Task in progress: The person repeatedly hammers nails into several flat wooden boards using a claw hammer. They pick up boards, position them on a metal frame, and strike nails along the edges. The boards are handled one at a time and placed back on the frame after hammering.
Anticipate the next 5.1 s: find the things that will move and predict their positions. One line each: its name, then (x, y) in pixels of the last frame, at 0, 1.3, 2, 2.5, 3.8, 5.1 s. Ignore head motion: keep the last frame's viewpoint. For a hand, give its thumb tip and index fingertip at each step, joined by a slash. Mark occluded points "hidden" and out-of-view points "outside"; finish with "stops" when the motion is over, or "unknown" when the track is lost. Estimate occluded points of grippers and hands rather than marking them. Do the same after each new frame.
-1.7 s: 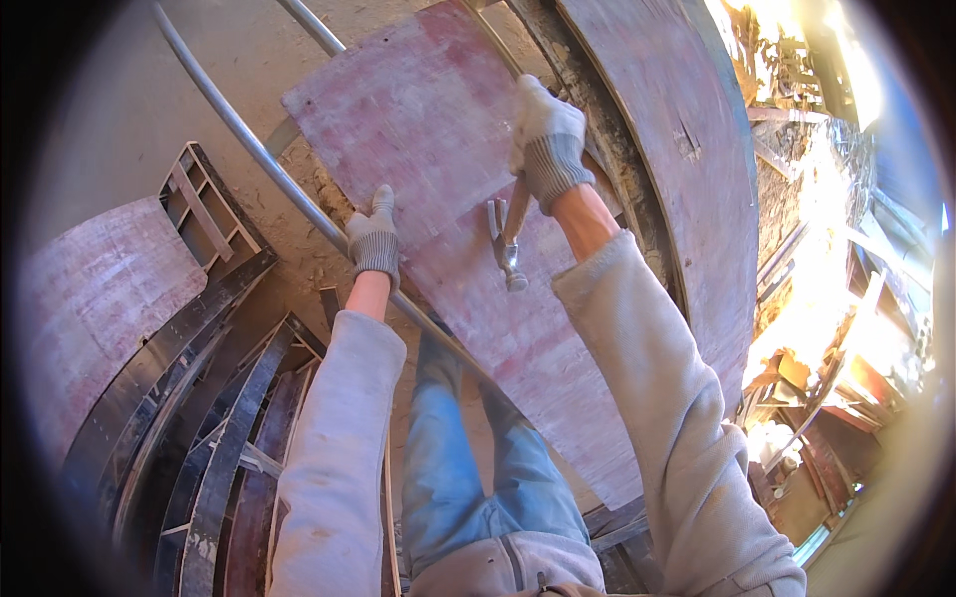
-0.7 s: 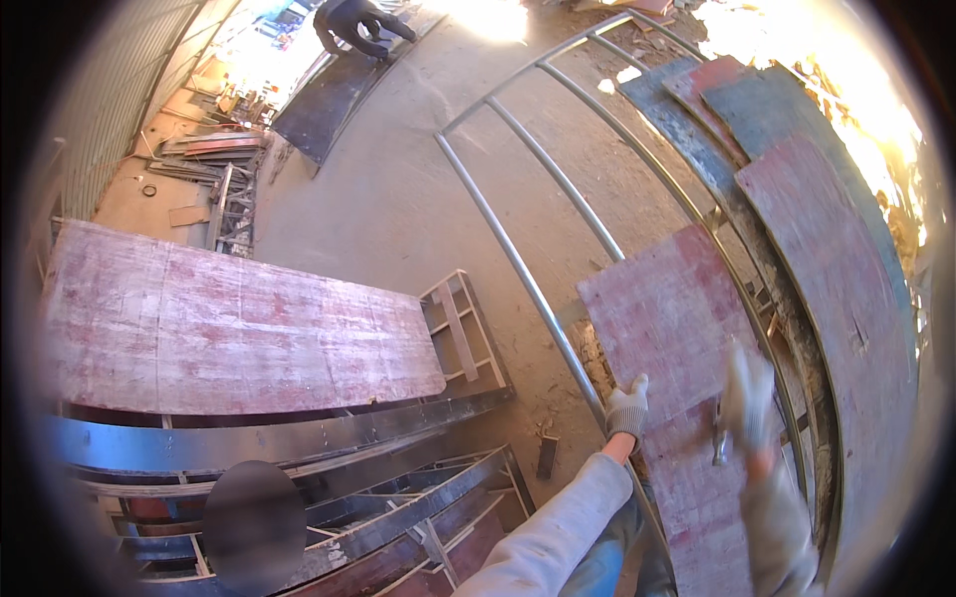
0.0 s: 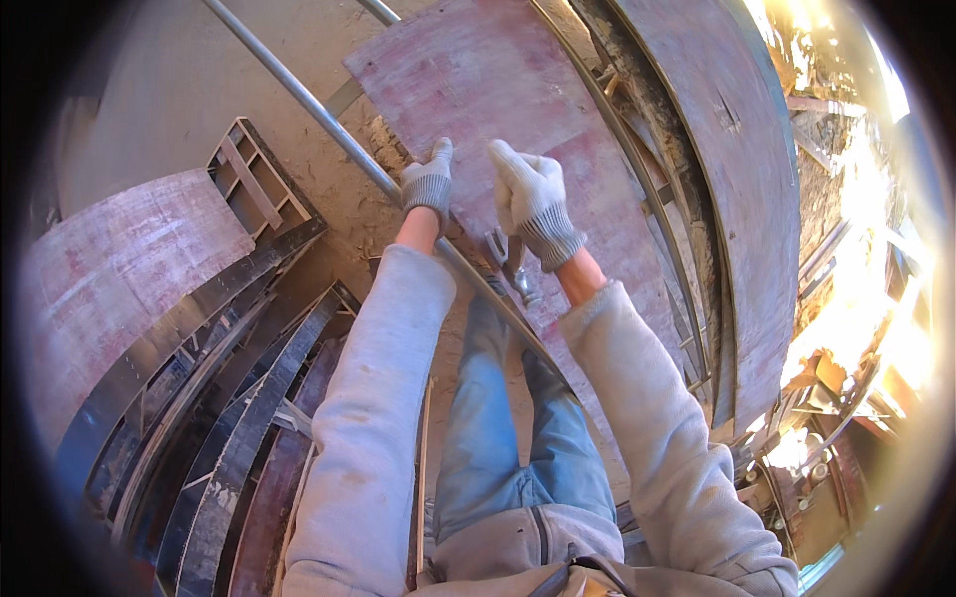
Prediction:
long red plywood board: (515, 187) (522, 195) (508, 230) (474, 249) (468, 265) (458, 264)
claw hammer with wooden handle: (515, 251) (643, 200) (672, 312) (621, 347) (463, 195) (507, 247)
left hand: (446, 137)/(425, 168) (427, 154)/(420, 172) (388, 159)/(413, 161) (424, 253)/(337, 221) (389, 256)/(417, 258) (369, 254)/(400, 244)
right hand: (499, 142)/(508, 193) (616, 137)/(627, 155) (557, 358)/(575, 358) (615, 350)/(631, 387) (445, 217)/(452, 222) (499, 267)/(517, 294)

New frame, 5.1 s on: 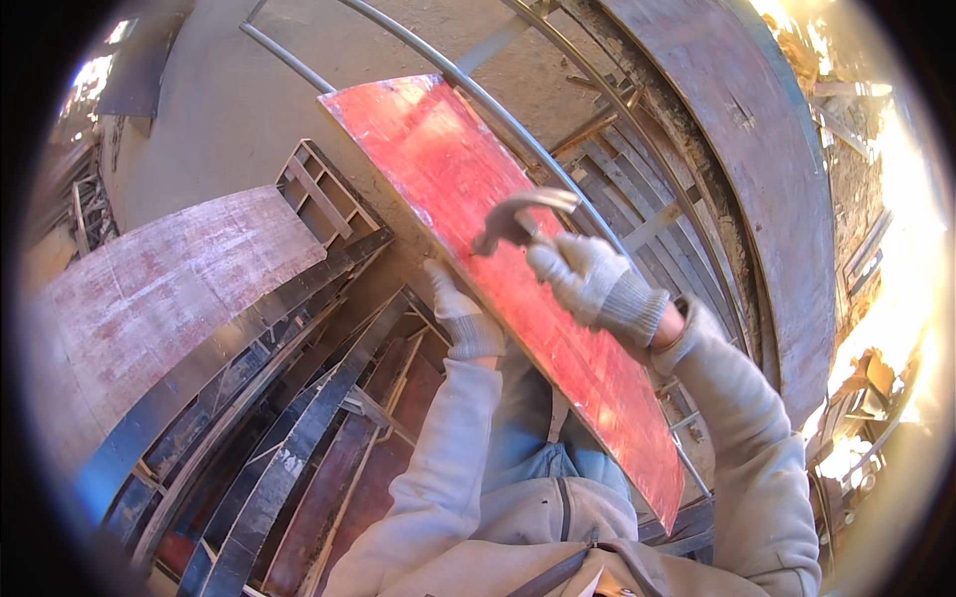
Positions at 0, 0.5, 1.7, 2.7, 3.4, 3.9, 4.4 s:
long red plywood board: (508, 261) (494, 235) (587, 370) (622, 419) (686, 461) (647, 322) (661, 328)
claw hammer with wooden handle: (541, 243) (538, 287) (669, 491) (587, 487) (653, 542) (677, 490) (691, 363)
left hand: (435, 253)/(460, 246) (432, 257)/(462, 239) (507, 297)/(494, 288) (576, 435)/(567, 398) (515, 431)/(533, 389) (548, 305)/(520, 281) (607, 281)/(636, 232)
right hand: (534, 259)/(552, 281) (535, 282)/(534, 294) (668, 480)/(654, 484) (585, 475)/(581, 476) (652, 527)/(647, 530) (673, 495)/(662, 492) (702, 371)/(697, 359)

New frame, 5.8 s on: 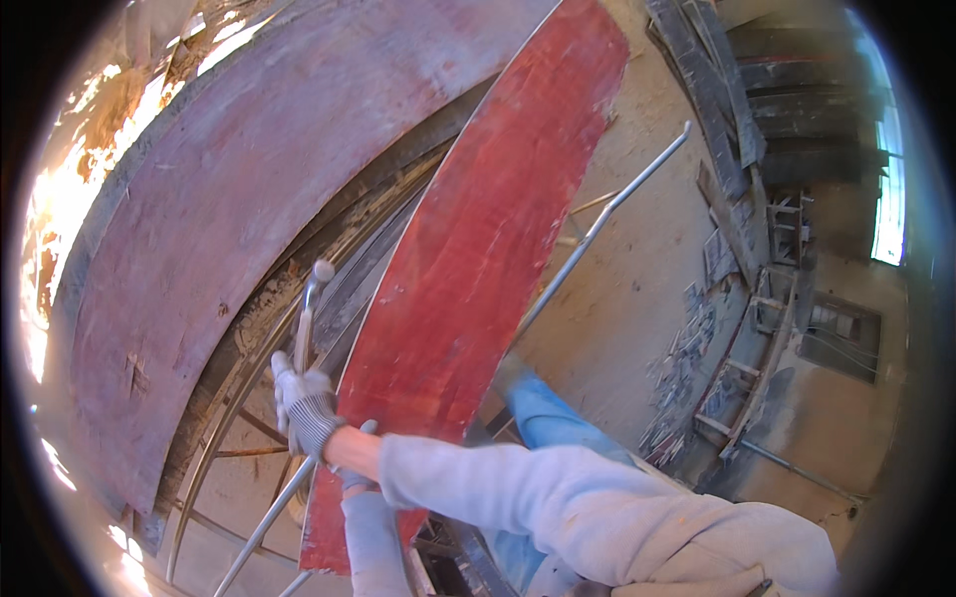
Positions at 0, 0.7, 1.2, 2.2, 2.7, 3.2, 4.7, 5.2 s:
long red plywood board: (456, 269) (474, 239) (481, 227) (486, 218) (485, 227) (483, 226) (471, 277) (462, 293)
claw hammer with wooden handle: (305, 328) (506, 90) (538, 116) (583, 97) (578, 115) (558, 134) (521, 279) (505, 335)
left hand: (362, 417)/(317, 403) (372, 362)/(336, 348) (352, 325)/(360, 347) (368, 328)/(361, 359) (368, 324)/(362, 352) (368, 323)/(362, 352) (374, 308)/(379, 332) (380, 292)/(385, 310)
right hand: (273, 362)/(280, 383) (519, 99)/(533, 96) (531, 125)/(546, 114) (586, 112)/(588, 120) (574, 133)/(575, 124) (563, 142)/(575, 131) (539, 298)/(533, 292) (487, 346)/(484, 329)

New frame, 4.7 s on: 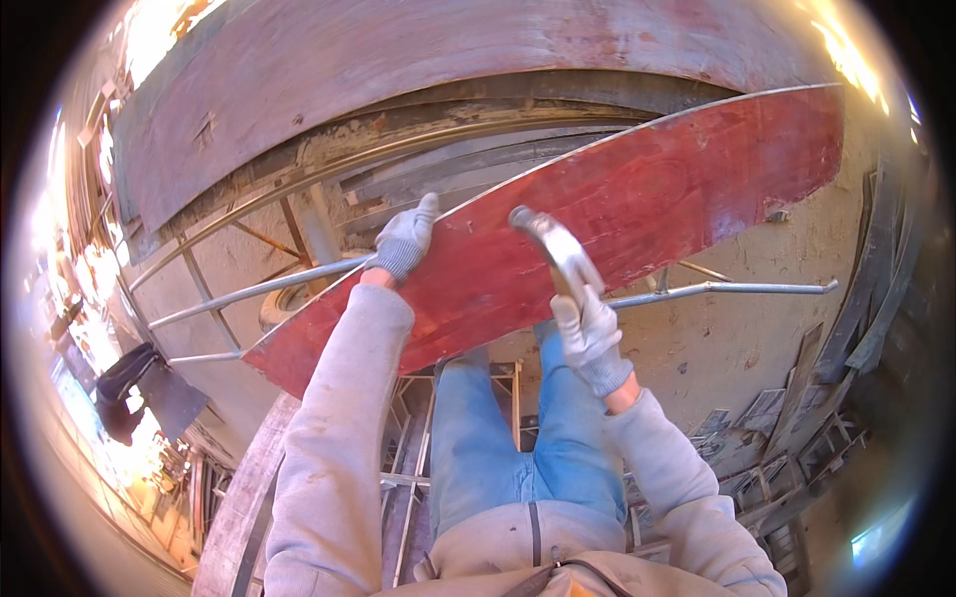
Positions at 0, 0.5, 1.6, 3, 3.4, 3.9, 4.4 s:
long red plywood board: (538, 239) (518, 246) (526, 241) (521, 236) (617, 204) (634, 197) (567, 261)
claw hammer with wooden handle: (565, 276) (520, 309) (482, 290) (485, 277) (493, 272) (660, 356) (681, 379)
left hand: (431, 200)/(428, 222) (447, 191)/(447, 209) (410, 170)/(437, 182) (415, 185)/(432, 188) (427, 201)/(434, 201) (423, 269)/(419, 246) (431, 319)/(430, 292)
right hand: (563, 305)/(567, 295) (498, 305)/(508, 290) (482, 308)/(451, 319) (479, 290)/(499, 293) (492, 288)/(503, 289) (649, 366)/(640, 358) (665, 405)/(669, 378)

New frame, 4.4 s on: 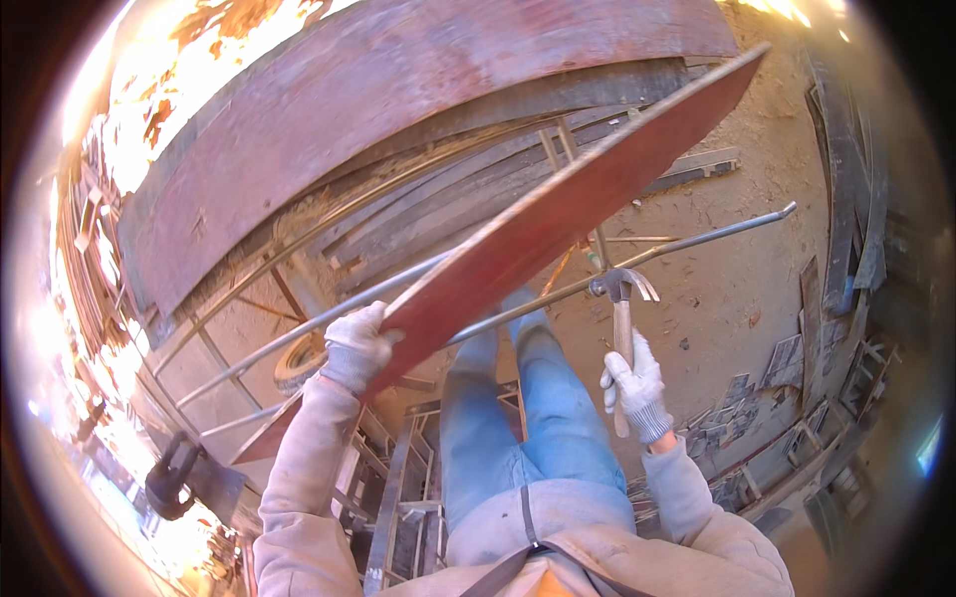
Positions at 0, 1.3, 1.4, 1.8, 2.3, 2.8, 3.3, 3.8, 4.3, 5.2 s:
long red plywood board: (493, 261) (457, 337) (463, 332) (491, 321) (549, 298) (559, 289) (568, 275) (567, 264) (498, 235) (554, 204)
claw hammer with wooden handle: (621, 331) (463, 376) (458, 387) (518, 375) (742, 302) (696, 301) (571, 372) (688, 366) (648, 407) (737, 173)
left hand: (394, 333)/(389, 312) (447, 400)/(443, 372) (446, 402)/(442, 375) (452, 399)/(455, 368) (439, 398)/(445, 366) (439, 398)/(441, 367) (461, 402)/(438, 365) (354, 378)/(360, 357) (354, 339)/(344, 311) (636, 252)/(637, 265)
right hand: (610, 358)/(612, 335) (416, 394)/(427, 377) (407, 415)/(421, 399) (469, 399)/(472, 389) (788, 247)/(773, 258) (727, 237)/(720, 255) (597, 302)/(594, 316) (698, 298)/(685, 320) (681, 349)/(656, 364) (724, 168)/(722, 173)

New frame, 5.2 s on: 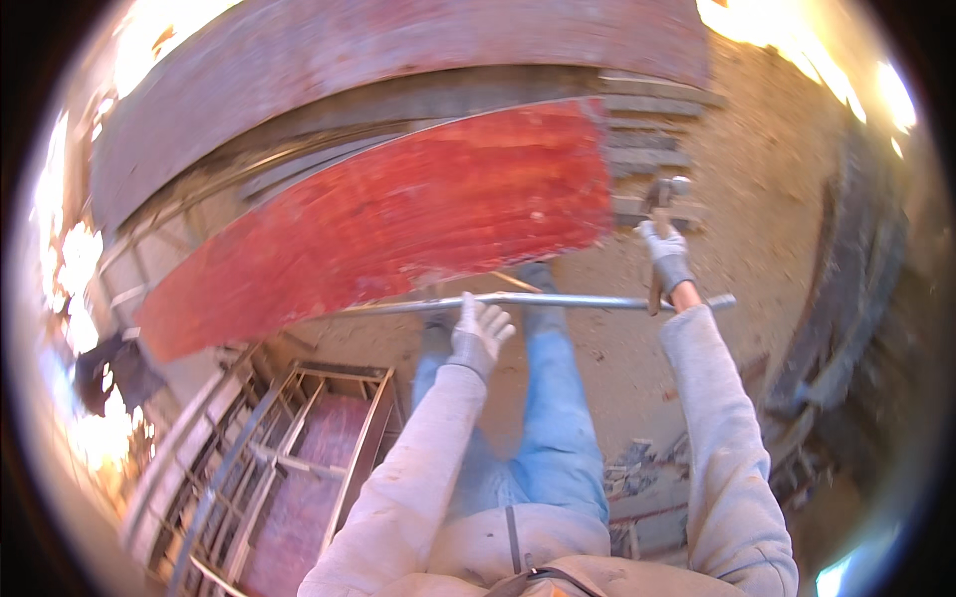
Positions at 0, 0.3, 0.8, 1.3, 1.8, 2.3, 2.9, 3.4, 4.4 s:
long red plywood board: (396, 216) (334, 250) (330, 318) (409, 294) (430, 292) (448, 288) (419, 306) (397, 316) (372, 344)
claw hammer with wooden handle: (660, 236) (650, 191) (588, 344) (572, 327) (547, 313) (580, 265) (606, 377) (579, 350) (605, 383)
left hand: (465, 292)/(486, 304) (464, 314)/(497, 313) (405, 361)/(426, 344) (475, 341)/(488, 332) (508, 346)/(518, 330) (508, 338)/(526, 325) (511, 359)/(524, 345) (505, 372)/(520, 357) (500, 404)/(514, 384)
right hand: (642, 225)/(641, 230) (625, 207)/(629, 202) (568, 322)/(569, 329) (569, 349)/(585, 331) (554, 321)/(563, 301) (584, 276)/(579, 258) (605, 387)/(605, 353) (589, 371)/(602, 353) (588, 403)/(598, 387)

